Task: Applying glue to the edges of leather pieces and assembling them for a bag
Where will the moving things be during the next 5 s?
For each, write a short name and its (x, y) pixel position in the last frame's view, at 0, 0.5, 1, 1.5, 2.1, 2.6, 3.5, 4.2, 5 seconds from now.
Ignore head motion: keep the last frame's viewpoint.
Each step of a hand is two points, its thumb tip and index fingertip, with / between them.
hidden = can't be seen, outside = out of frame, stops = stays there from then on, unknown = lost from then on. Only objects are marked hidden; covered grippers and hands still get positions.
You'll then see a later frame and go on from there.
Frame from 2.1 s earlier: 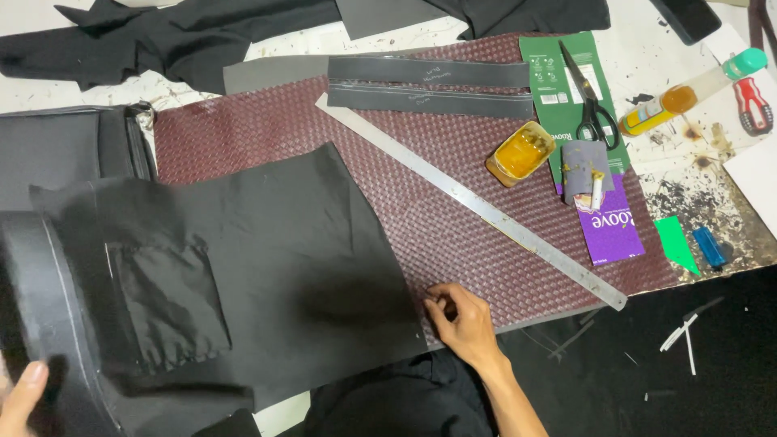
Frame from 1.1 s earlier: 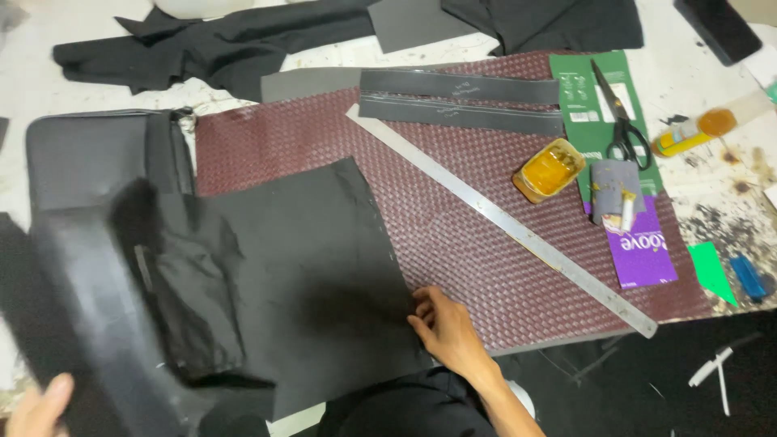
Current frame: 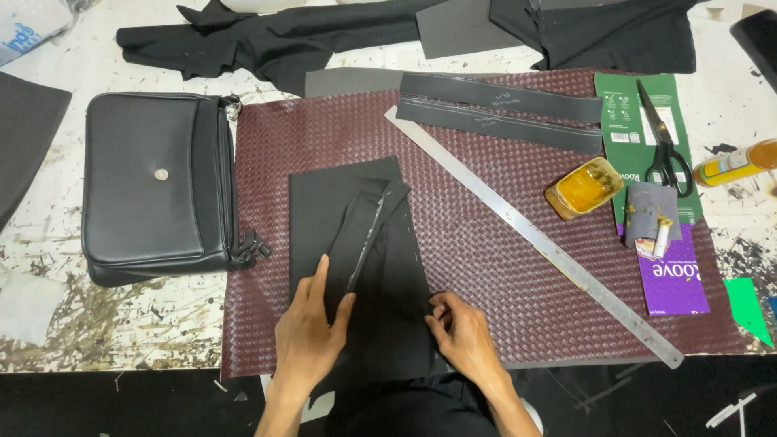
black leather zipper panel with fabric lining: (361, 273) (344, 276) (304, 274) (333, 276) (332, 280) (319, 277) (345, 262) (366, 273) (368, 278)
white glue applicator stick: (662, 237) (662, 237) (662, 237) (662, 237) (662, 237) (662, 237) (662, 237) (663, 235) (677, 263)
gray glue-stained leather scrap: (649, 212) (649, 212) (649, 212) (649, 212) (649, 212) (649, 212) (649, 212) (649, 212) (646, 230)
left hand: (349, 296)/(320, 256) (263, 284)/(258, 255) (186, 313)/(189, 284) (220, 313)/(235, 283) (256, 331)/(262, 282) (248, 342)/(245, 304) (320, 306)/(317, 254) (331, 256)/(319, 245) (347, 249)/(319, 220)
right hand: (430, 319)/(432, 306) (437, 314)/(436, 300) (454, 300)/(443, 288) (480, 293)/(470, 280) (439, 296)/(437, 280) (447, 288)/(452, 258) (419, 288)/(417, 260) (653, 240)/(670, 244) (680, 267)/(684, 262)

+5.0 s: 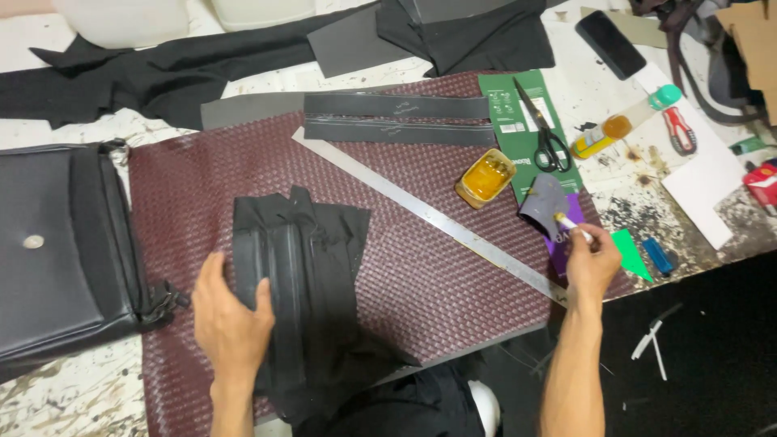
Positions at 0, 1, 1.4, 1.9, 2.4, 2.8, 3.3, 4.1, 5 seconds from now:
black leather zipper panel with fabric lining: (301, 303) (306, 275) (306, 275) (309, 303) (304, 312) (295, 309) (307, 312) stops
white glue applicator stick: (574, 228) (504, 165) (495, 169) (517, 188) (512, 206) (392, 233) (347, 222) (347, 224) (353, 231)
gray glue-stained leather scrap: (544, 205) (565, 203) (539, 218) stops
left hand: (272, 279)/(236, 255) (518, 273)/(520, 255) (380, 284)/(385, 267) (287, 289)/(232, 262) (258, 280)/(259, 267) (234, 309)/(243, 272) (249, 319)/(263, 277) (256, 318)/(273, 275) (256, 318)/(272, 276)
right hand: (577, 231)/(579, 226) (501, 169)/(504, 163) (490, 172)/(494, 166) (520, 188)/(523, 185) (522, 202)/(514, 201) (402, 229)/(396, 220) (356, 216)/(352, 208) (354, 217)/(351, 211) (357, 223)/(355, 217)

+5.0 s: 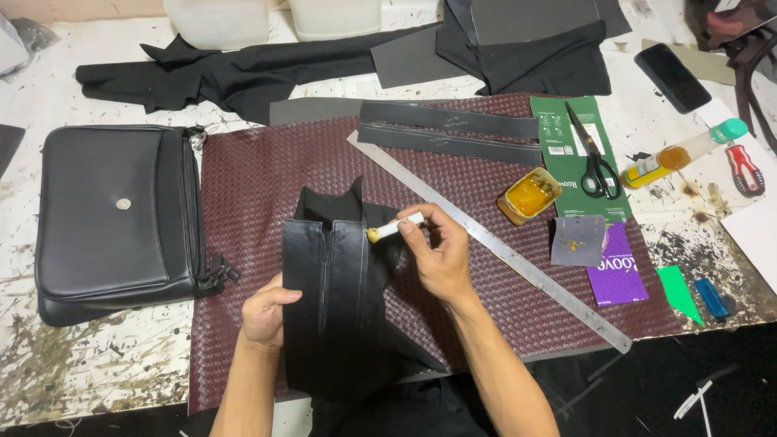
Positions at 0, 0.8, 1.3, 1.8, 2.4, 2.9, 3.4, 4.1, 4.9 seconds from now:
white glue applicator stick: (396, 226) (392, 229) (398, 233) (389, 251) (551, 191) (533, 185) (561, 204) (426, 245) (388, 253)
left hand: (292, 301)/(310, 264) (292, 299)/(310, 260) (293, 290)/(310, 255) (294, 283)/(309, 248) (296, 278)/(310, 242) (302, 263)/(309, 253) (303, 256)/(315, 240) (310, 284)/(320, 256) (314, 286)/(320, 256)
right hand: (401, 218)/(399, 213) (398, 222)/(396, 217) (404, 226)/(401, 220) (390, 250)/(390, 243) (549, 194)/(563, 186) (525, 188)/(532, 182) (563, 202)/(570, 200) (434, 243)/(439, 234) (389, 251)/(396, 242)

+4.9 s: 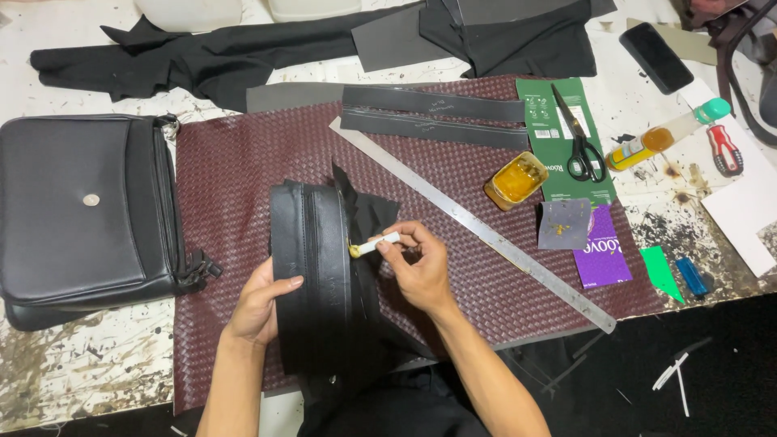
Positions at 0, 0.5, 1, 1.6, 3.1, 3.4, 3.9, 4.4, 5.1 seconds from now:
white glue applicator stick: (375, 244) (370, 263) (368, 311) (370, 215) (364, 272) (394, 284) (521, 171) (567, 188) (540, 170)
left hand: (300, 280)/(305, 248) (299, 276)/(304, 245) (298, 273)/(301, 242) (300, 279)/(306, 247) (298, 268)/(302, 237) (293, 265)/(298, 237) (283, 255)/(288, 229) (273, 261)/(276, 239) (263, 297)/(277, 265)
right hand: (377, 241)/(383, 232) (371, 263)/(377, 253) (370, 306)/(373, 294) (375, 211)/(379, 204) (366, 270)/(371, 260) (397, 270)/(397, 258) (520, 169)/(526, 167) (575, 192)/(577, 195) (540, 168)/(544, 167)

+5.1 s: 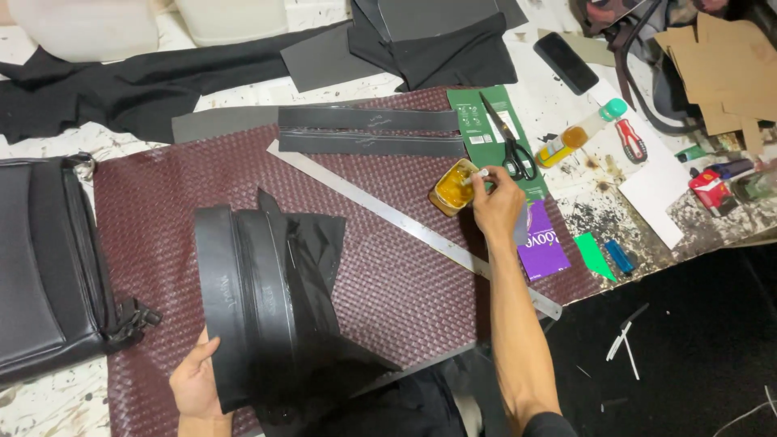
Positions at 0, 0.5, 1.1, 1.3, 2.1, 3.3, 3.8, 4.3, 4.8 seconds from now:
black leather zipper panel with fabric lining: (267, 310) (269, 310) (269, 299) (269, 294) (267, 272) (273, 240) (276, 239) (271, 240) (269, 241)
white glue applicator stick: (477, 176) (477, 171) (464, 216) (400, 253) (329, 236) (331, 241) (333, 256) (335, 271) (334, 291)
left hand: (211, 340)/(224, 303) (218, 354)/(229, 306) (219, 344)/(230, 301) (224, 342)/(236, 298) (231, 310)/(239, 260) (234, 260)/(241, 212) (238, 256)/(244, 208) (236, 250)/(241, 207) (231, 248)/(233, 212)
right hand: (476, 174)/(481, 172) (474, 172)/(480, 168) (471, 210)/(473, 212) (408, 252)/(408, 246) (333, 232)/(337, 221) (334, 235)/(342, 225) (335, 254)/(344, 245) (338, 272)/(345, 264) (334, 290)/(342, 280)

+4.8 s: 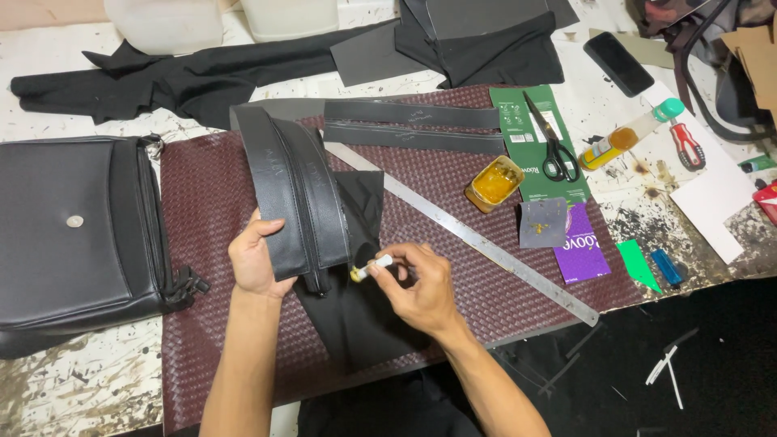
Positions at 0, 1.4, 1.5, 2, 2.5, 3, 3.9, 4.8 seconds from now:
black leather zipper panel with fabric lining: (313, 218) (324, 231) (325, 231) (323, 228) (318, 230) (315, 230) (311, 271) (297, 266)
white glue applicator stick: (371, 267) (381, 222) (381, 228) (377, 246) (371, 264) (378, 302) (502, 270) (510, 254)
left hand: (280, 222)/(284, 190) (277, 279)/(298, 224) (277, 278)/(297, 223) (278, 269)/(294, 220) (279, 259)/(290, 211) (270, 250)/(287, 216) (214, 303)/(235, 289) (268, 302)/(262, 298)
right hand: (372, 266)/(380, 258) (381, 220)/(390, 214) (381, 225)/(390, 219) (374, 245)/(384, 239) (367, 264)/(377, 256) (378, 297)/(384, 289) (512, 266)/(514, 266) (518, 258)/(525, 253)

